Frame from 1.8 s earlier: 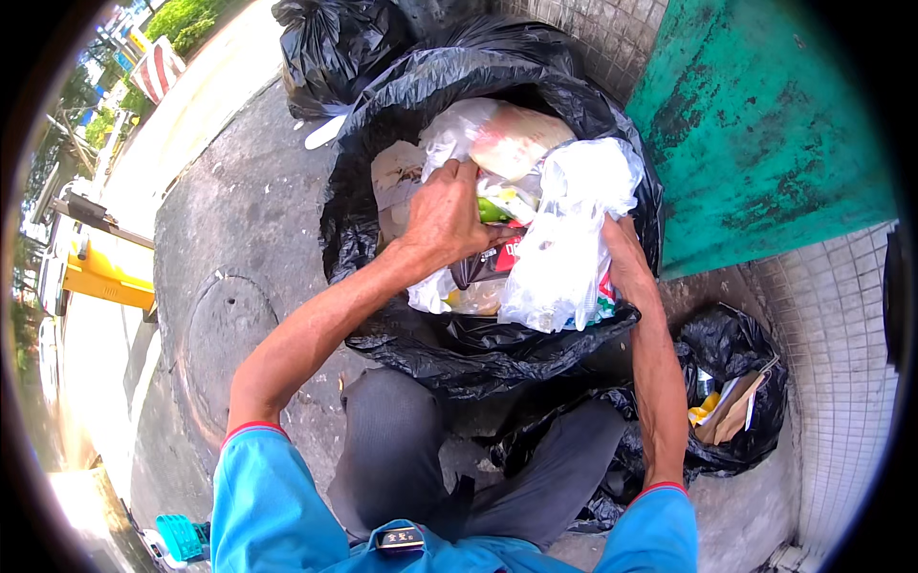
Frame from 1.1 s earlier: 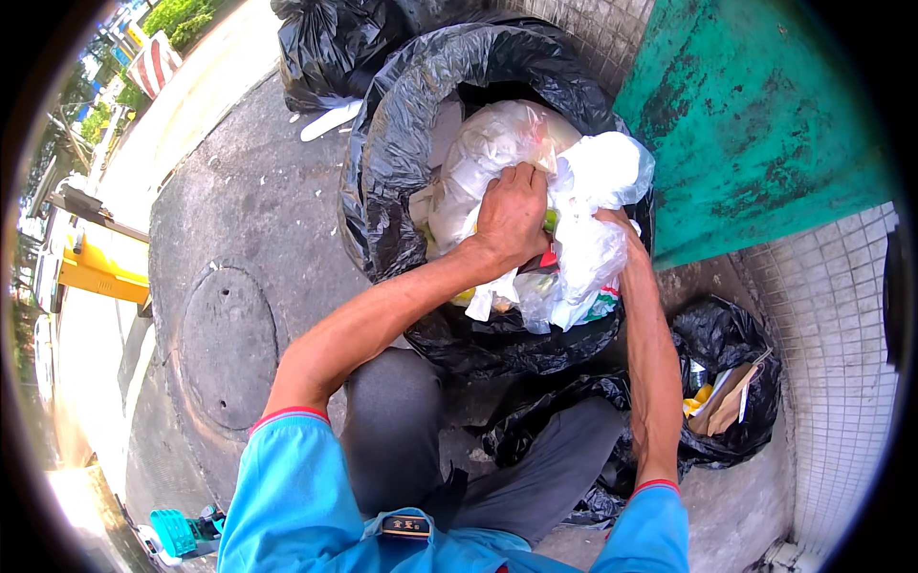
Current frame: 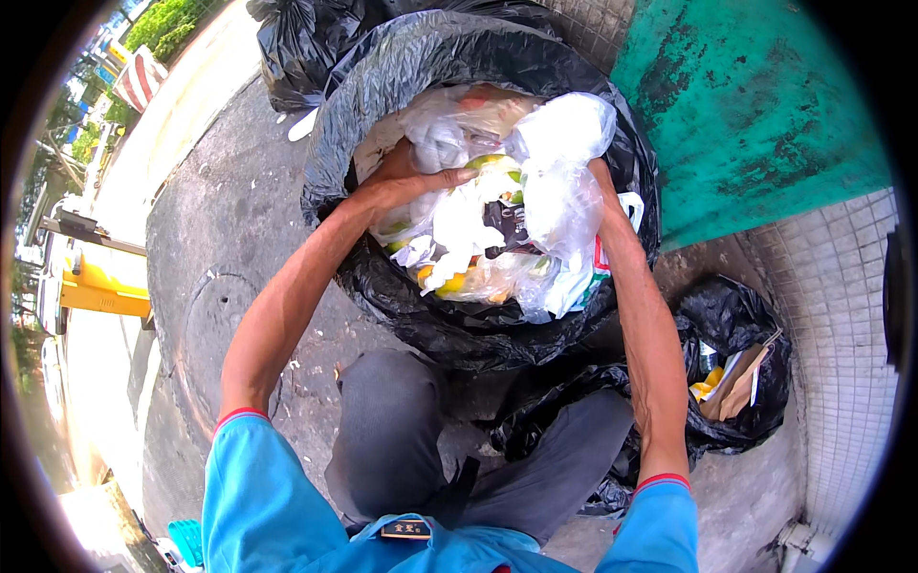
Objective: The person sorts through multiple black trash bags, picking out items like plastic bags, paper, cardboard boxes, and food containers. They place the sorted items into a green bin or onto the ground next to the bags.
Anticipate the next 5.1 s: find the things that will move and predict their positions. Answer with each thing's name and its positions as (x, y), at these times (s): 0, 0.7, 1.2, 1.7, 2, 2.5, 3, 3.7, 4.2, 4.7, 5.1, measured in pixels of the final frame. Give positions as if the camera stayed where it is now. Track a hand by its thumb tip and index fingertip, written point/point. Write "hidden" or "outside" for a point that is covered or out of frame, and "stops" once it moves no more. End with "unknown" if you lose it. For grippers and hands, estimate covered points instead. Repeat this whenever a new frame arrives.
large black trash bag: (478, 193) (478, 193) (478, 193) (478, 193) (478, 193) (478, 193) (478, 193) (478, 193) (477, 134) (462, 227) (459, 233)
bundle of white plastic bags and food waste: (499, 203) (520, 250) (528, 222) (503, 176) (382, 36) outside (784, 72) (740, 86) (740, 86) hidden hidden
left hand: (472, 179)/(435, 132) (453, 170)/(455, 183) (421, 83)/(451, 111) outside/(417, 13) unknown
right hand: (553, 164)/(549, 158) (570, 143)/(566, 138) (585, 56)/(579, 67) outside unknown

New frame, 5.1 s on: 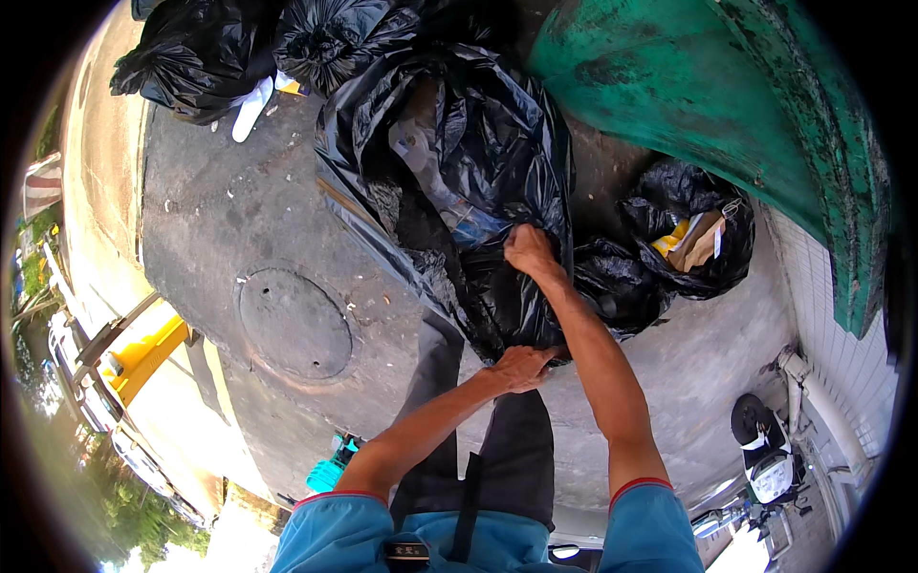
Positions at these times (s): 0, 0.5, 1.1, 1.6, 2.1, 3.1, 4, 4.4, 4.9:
large black trash bag: (452, 201) (478, 196) (458, 187) (458, 187) (458, 187) (458, 187) (458, 187) (431, 201) (450, 214)
clear plastic bag with blue print: (452, 193) (452, 193) (473, 154) (439, 172) (435, 160) (450, 187) (481, 201) (489, 214) (500, 215)
small tan cardboard box: hidden hidden (528, 141) (436, 143) (386, 152) (406, 169) (457, 161) (472, 161) (472, 161)
left hand: (541, 371)/(549, 358) (469, 131)/(445, 99) (472, 158)/(416, 121) (422, 167)/(433, 162) (416, 171)/(372, 165) (442, 192)/(436, 177) (463, 189)/(451, 169) (356, 137)/(349, 115) (405, 200)/(401, 186)
right hand: (509, 243)/(514, 239) (523, 176)/(538, 158) (515, 167)/(528, 154) (444, 177)/(453, 155) (473, 128)/(472, 129) (468, 190)/(475, 183) (481, 175)/(485, 181) (489, 181)/(495, 187) (499, 193)/(499, 186)

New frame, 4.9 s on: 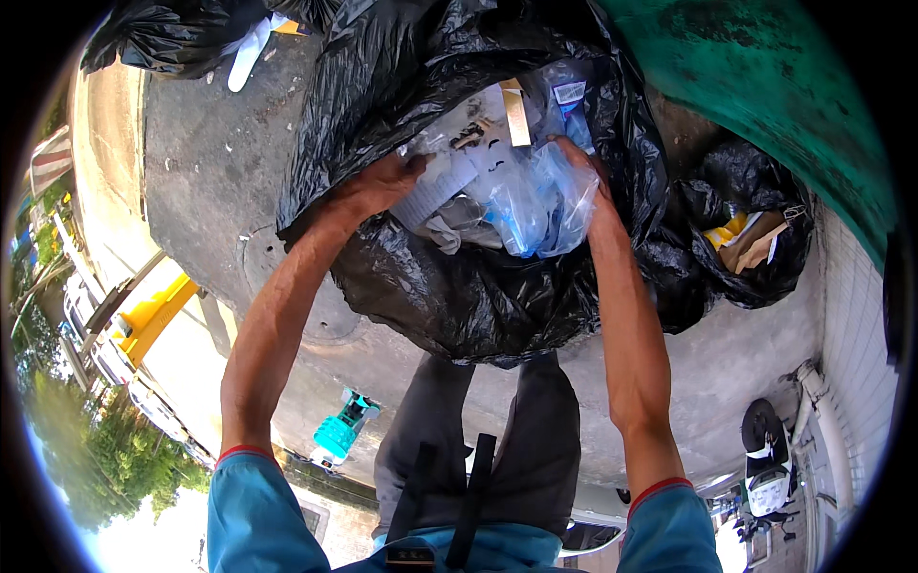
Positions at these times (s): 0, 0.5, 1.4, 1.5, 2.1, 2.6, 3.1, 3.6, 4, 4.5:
clear plastic bag with blue print: (542, 186) (550, 181) (549, 190) (550, 191) (574, 189) (540, 188) (532, 155) (571, 185) stops
white printed paper sheets: (438, 179) (438, 179) (412, 162) (412, 171) (411, 148) (318, 154) (348, 176) (456, 256) (507, 267) (720, 330)
left hand: (419, 158)/(415, 139) (514, 194)/(509, 161) (409, 121)/(383, 93) (420, 149)/(394, 118) (380, 166)/(377, 126) (296, 190)/(288, 159) (317, 234)/(310, 192) (387, 271)/(395, 220) (419, 249)/(441, 246) (555, 298)/(542, 280)
right hand: (542, 156)/(542, 146) (521, 143)/(532, 129) (536, 138)/(530, 150) (536, 140)/(532, 148) (568, 144)/(567, 155) (548, 146)/(549, 148) (540, 127)/(563, 129) (511, 237)/(494, 234) (551, 271)/(548, 257) (714, 343)/(705, 332)

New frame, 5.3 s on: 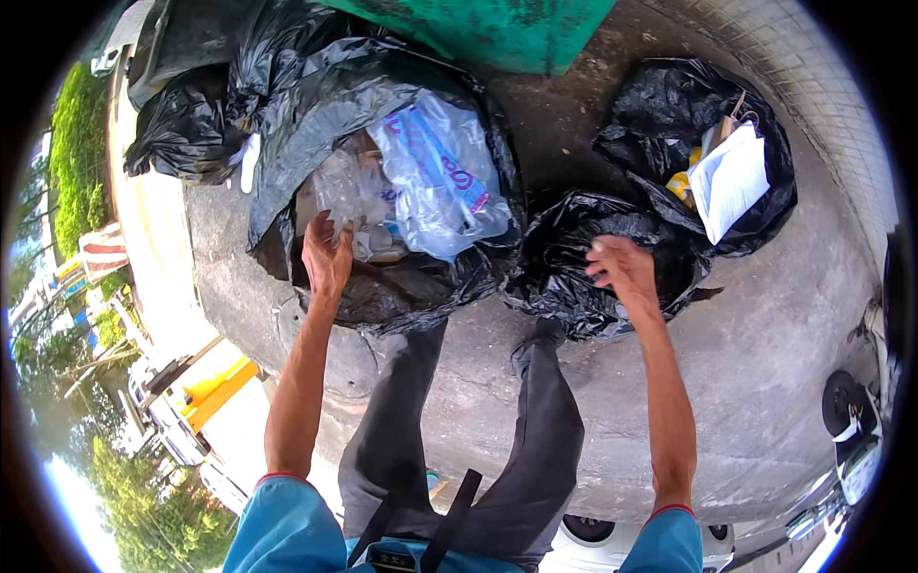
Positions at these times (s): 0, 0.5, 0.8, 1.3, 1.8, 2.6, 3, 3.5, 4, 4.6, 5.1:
clear plastic bag with blue print: (442, 175) (443, 185) (442, 198) (454, 211) (359, 213) (373, 216) (360, 222) (287, 192) (273, 207) (285, 230) (323, 231)
small blue, white and orange box: hidden hidden hidden hidden hidden (362, 201) (362, 201) (362, 201) (362, 201) (380, 219) (394, 238)
translucent white bag of rubbish: hidden hidden hidden hidden hidden hidden hidden (339, 174) (339, 174) (310, 201) (336, 195)
left hand: (346, 231)/(326, 215) (325, 184)/(308, 170) (345, 194)/(332, 171) (350, 197)/(341, 175) (316, 203)/(317, 184) (346, 200)/(328, 178) (326, 193)/(316, 177) (288, 198)/(289, 184) (277, 205)/(290, 197) (273, 220)/(293, 214) (282, 218)/(306, 218)
right hand: (597, 245)/(595, 244) (431, 197)/(473, 162) (414, 172)/(456, 170) (446, 181)/(511, 158) (340, 195)/(369, 169) (433, 182)/(440, 184) (379, 212)/(403, 212) (289, 190)/(317, 179) (273, 223)/(306, 188) (390, 213)/(403, 230) (392, 231)/(408, 231)

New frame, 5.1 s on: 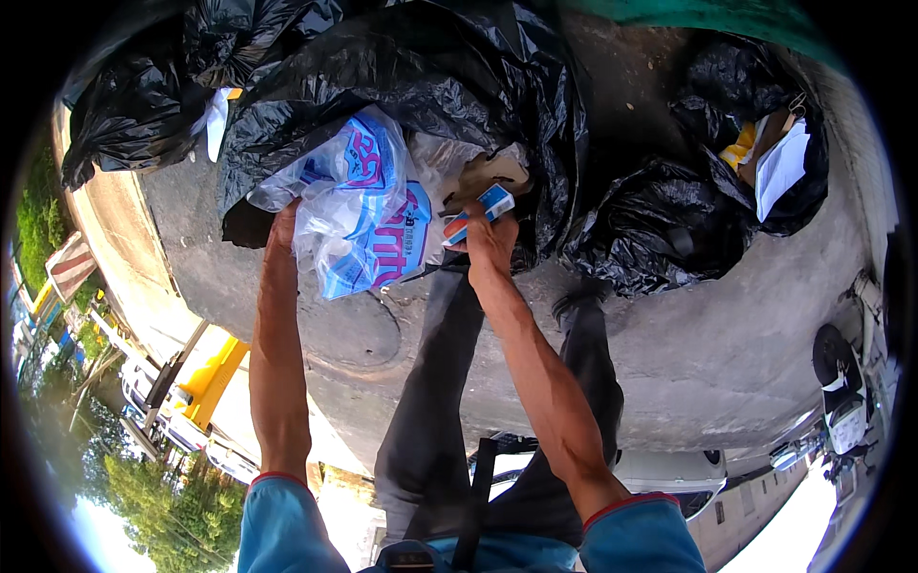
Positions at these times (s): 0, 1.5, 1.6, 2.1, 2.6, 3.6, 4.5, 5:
large black trash bag: (409, 143) (409, 143) (409, 143) (409, 143) (409, 143) (409, 143) (414, 133) (410, 120)
clear plastic bag with blue print: (351, 203) (279, 294) (273, 300) (217, 397) (123, 546) hidden hidden hidden
small blue, white and orange box: (476, 215) (347, 325) (332, 343) outside hidden hidden hidden hidden
translucent white bag of rubbish: (438, 175) (415, 239) (408, 255) (269, 557) hidden hidden hidden hidden
cardboard cup carrier: (491, 172) (491, 172) (491, 172) (491, 172) (491, 172) (491, 172) (465, 72) (484, 142)
left hand: (292, 194)/(324, 188) (312, 284)/(332, 264) (314, 290)/(333, 270) (297, 374)/(315, 340) (208, 561)/(201, 503) unknown
right hand: (462, 201)/(475, 198) (347, 326)/(376, 268) (334, 343)/(360, 281) (274, 522)/(256, 468) unknown

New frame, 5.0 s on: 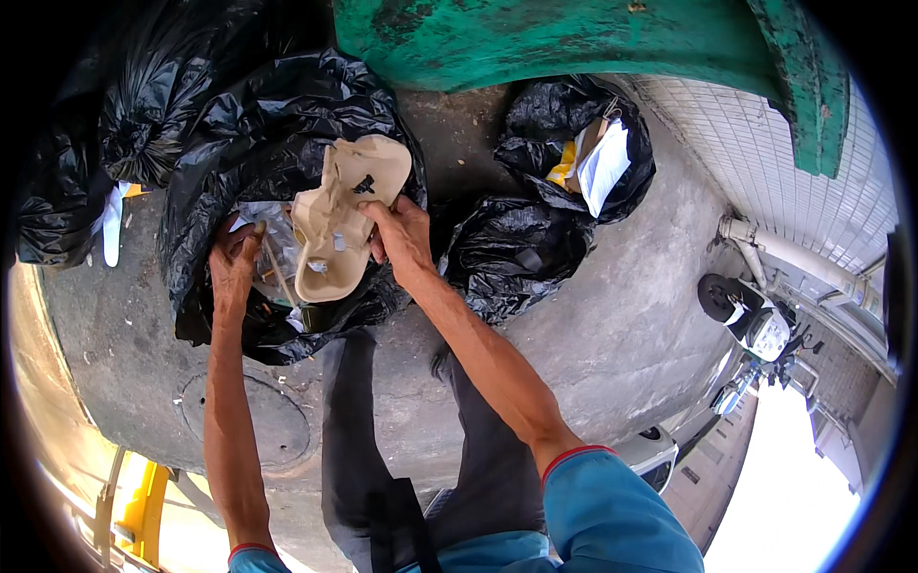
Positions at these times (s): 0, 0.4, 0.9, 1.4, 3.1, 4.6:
large black trash bag: (287, 208) (312, 207) (312, 207) (297, 235) (321, 210) (310, 222)
cardboard cup carrier: (347, 215) (578, 210) (622, 176) stops
brown paper bag with handles: hidden (352, 211) (352, 211) (352, 211) (318, 253) (227, 248)
crumpled clear plastic wrap: (273, 251) (273, 251) (273, 251) (273, 251) (273, 251) (377, 137)
left hand: (257, 232)/(241, 218) (307, 260)/(304, 244) (340, 253)/(333, 238) (357, 293)/(350, 281) (278, 260)/(278, 245) (150, 284)/(144, 277)
right hand: (370, 204)/(371, 207) (587, 210)/(584, 223) (552, 196)/(547, 191) (365, 201)/(371, 181) (420, 160)/(427, 129) (406, 125)/(396, 123)

